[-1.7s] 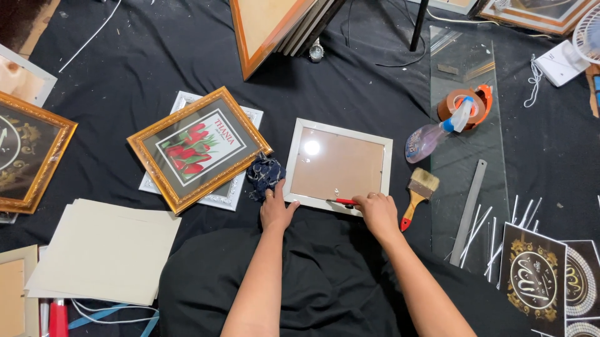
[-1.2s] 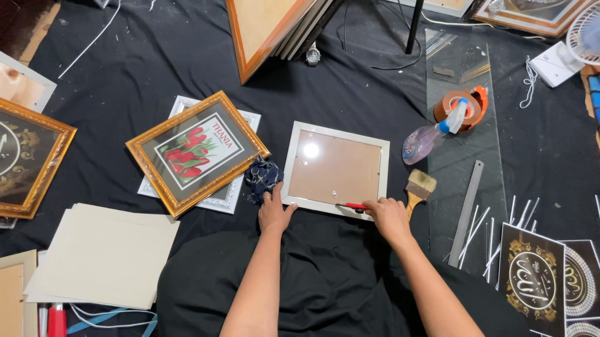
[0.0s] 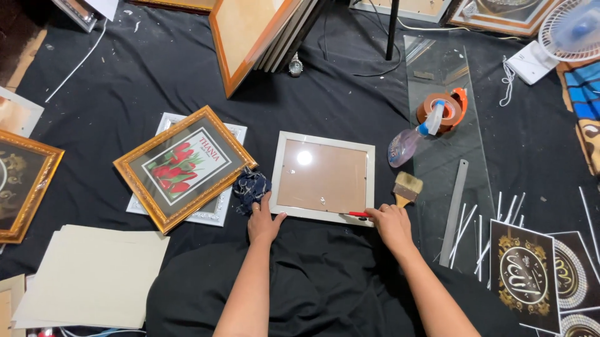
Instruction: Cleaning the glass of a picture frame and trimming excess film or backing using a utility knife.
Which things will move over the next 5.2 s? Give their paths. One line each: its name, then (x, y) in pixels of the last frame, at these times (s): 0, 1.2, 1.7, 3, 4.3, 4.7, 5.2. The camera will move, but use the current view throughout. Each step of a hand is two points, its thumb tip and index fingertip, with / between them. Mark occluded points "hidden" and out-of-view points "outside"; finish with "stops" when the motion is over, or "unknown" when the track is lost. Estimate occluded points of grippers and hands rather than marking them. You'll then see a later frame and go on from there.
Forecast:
red utility knife: (362, 215) (377, 208) (329, 207) (329, 184) (308, 135) (309, 137) (317, 139)
left hand: (284, 212)/(268, 194) (286, 213)/(268, 193) (289, 221)/(260, 198) stops
right hand: (370, 216)/(369, 217) (386, 217)/(384, 210) (337, 218)/(335, 212) (332, 192)/(328, 193) (313, 135)/(311, 132) (315, 138)/(312, 135) (323, 139)/(321, 135)

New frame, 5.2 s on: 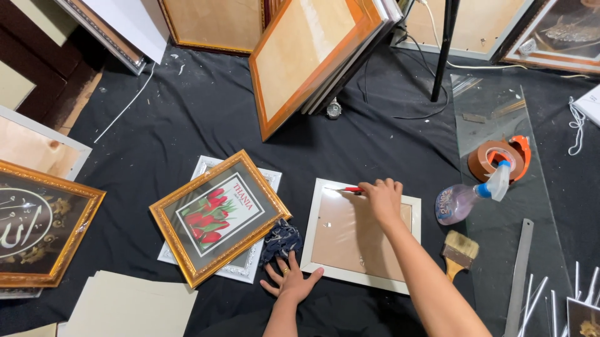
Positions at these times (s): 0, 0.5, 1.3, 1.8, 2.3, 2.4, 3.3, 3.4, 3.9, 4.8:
red utility knife: (357, 190) (348, 187) (359, 190) (378, 194) (380, 194) (380, 195) (387, 196) (391, 197) stops
right hand: (364, 191)/(361, 186) (353, 189)/(351, 184) (366, 191)/(364, 186) (385, 194)/(383, 189) (388, 199)/(386, 192) (387, 198)/(385, 191) (395, 199)/(392, 193) (400, 199)/(397, 193) stops

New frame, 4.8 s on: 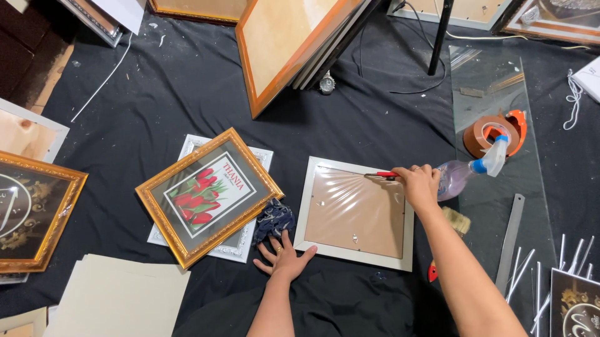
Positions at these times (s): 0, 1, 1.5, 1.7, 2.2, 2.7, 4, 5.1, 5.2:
red utility knife: (388, 174) (410, 177) (418, 177) (418, 179) (428, 180) (432, 178) (343, 165) (431, 178) (435, 179)
right hand: (398, 177)/(395, 171) (422, 179)/(417, 172) (426, 178)/(424, 173) (426, 179)/(424, 173) (435, 182)/(433, 175) (438, 178)/(436, 172) (349, 166)/(346, 162) (437, 179)/(433, 174) (440, 179)/(437, 174)

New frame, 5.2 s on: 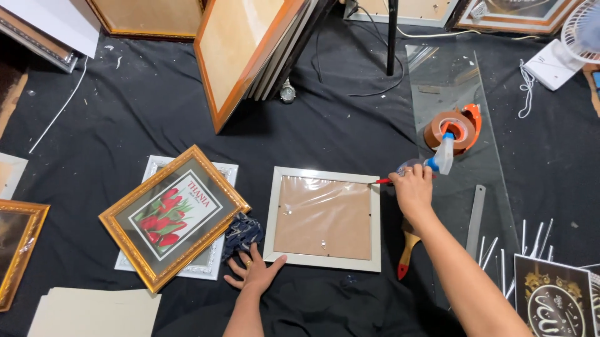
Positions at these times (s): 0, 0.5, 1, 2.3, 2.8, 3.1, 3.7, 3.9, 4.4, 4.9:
red utility knife: (388, 181) (394, 230) (393, 241) (393, 241) (393, 231) (400, 237) (380, 251) (380, 249) (358, 244) (351, 247)
clear plastic film: (323, 217) (323, 217) (324, 216) (249, 208) stops
left hand: (284, 257)/(253, 246) (284, 258)/(252, 247) (289, 270)/(254, 245) (288, 269)/(255, 244) (287, 268)/(252, 244) (287, 269)/(253, 244) (287, 268)/(253, 244) (288, 269)/(253, 244) (290, 265)/(254, 243) (290, 261)/(254, 244)
right hand: (396, 180)/(394, 176) (399, 240)/(401, 231) (309, 252)/(332, 231) (322, 238)/(319, 227) (387, 243)/(402, 234) (395, 242)/(393, 233) (386, 240)/(374, 249) (378, 247)/(374, 248) (360, 244)/(357, 242) (344, 254)/(352, 246)

